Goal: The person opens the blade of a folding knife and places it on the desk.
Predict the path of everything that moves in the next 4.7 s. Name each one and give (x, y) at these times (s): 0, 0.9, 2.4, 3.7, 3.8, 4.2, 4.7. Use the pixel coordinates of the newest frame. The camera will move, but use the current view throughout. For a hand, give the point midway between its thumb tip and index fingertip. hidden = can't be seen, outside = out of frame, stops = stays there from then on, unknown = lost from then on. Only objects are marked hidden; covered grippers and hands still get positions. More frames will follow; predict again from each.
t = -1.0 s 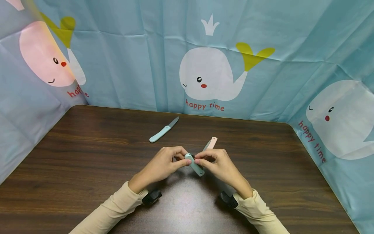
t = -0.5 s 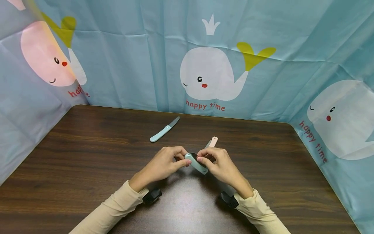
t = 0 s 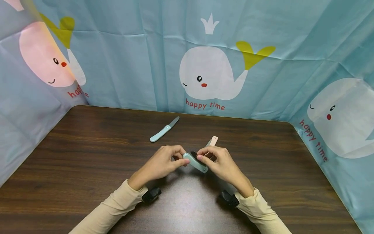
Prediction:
mint green folding knife: (196, 163) (196, 165) (196, 163) (190, 156) (191, 156) stops
left hand: (185, 162) (186, 166) (186, 164) (180, 156) (180, 156) (182, 160) (183, 160)
right hand: (193, 158) (191, 161) (193, 159) (200, 153) stops

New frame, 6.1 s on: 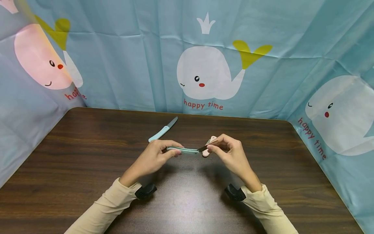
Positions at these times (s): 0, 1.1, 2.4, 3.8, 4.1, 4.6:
mint green folding knife: (189, 151) (189, 150) (189, 145) (191, 143) (189, 140) (189, 135)
left hand: (178, 152) (178, 151) (175, 148) (174, 150) (174, 149) (174, 145)
right hand: (204, 148) (206, 150) (208, 146) (210, 131) (206, 126) (201, 122)

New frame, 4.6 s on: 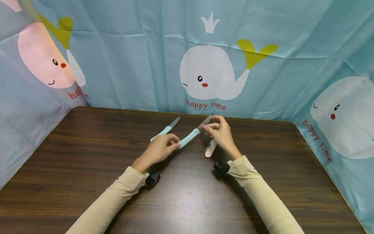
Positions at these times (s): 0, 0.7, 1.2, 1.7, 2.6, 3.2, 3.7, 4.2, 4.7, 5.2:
left hand: (176, 145) (175, 143) (175, 143) (175, 142) (191, 147) (201, 153) (202, 155) (201, 155) (199, 154) (196, 156)
right hand: (204, 122) (196, 121) (192, 123) (193, 124) (212, 131) (213, 139) (212, 144) (213, 144) (213, 144) (211, 147)

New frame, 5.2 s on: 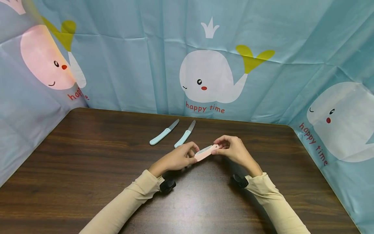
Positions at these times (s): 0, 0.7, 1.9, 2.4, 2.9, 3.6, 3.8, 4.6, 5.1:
pink folding knife: (206, 153) (205, 165) (202, 164) (202, 162) (201, 167) stops
left hand: (195, 157) (192, 169) (191, 166) (192, 164) (195, 170) (193, 170) (193, 170) (191, 171) (188, 168)
right hand: (210, 149) (210, 162) (205, 167) (204, 167) (200, 170) (203, 167) (201, 167) (208, 162) (210, 159)

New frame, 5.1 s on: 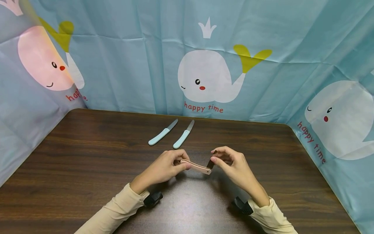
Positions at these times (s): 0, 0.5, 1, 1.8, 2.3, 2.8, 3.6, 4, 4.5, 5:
pink folding knife: (200, 168) (199, 171) (197, 159) (198, 151) (198, 152) (199, 154) (205, 150) (204, 145) (204, 141) (203, 140)
left hand: (187, 168) (189, 171) (185, 160) (184, 151) (184, 154) (181, 157) (188, 158) (190, 154) (193, 150) (193, 149)
right hand: (209, 159) (209, 161) (218, 154) (220, 155) (220, 155) (222, 153) (225, 137) (219, 129) (214, 126) (208, 130)

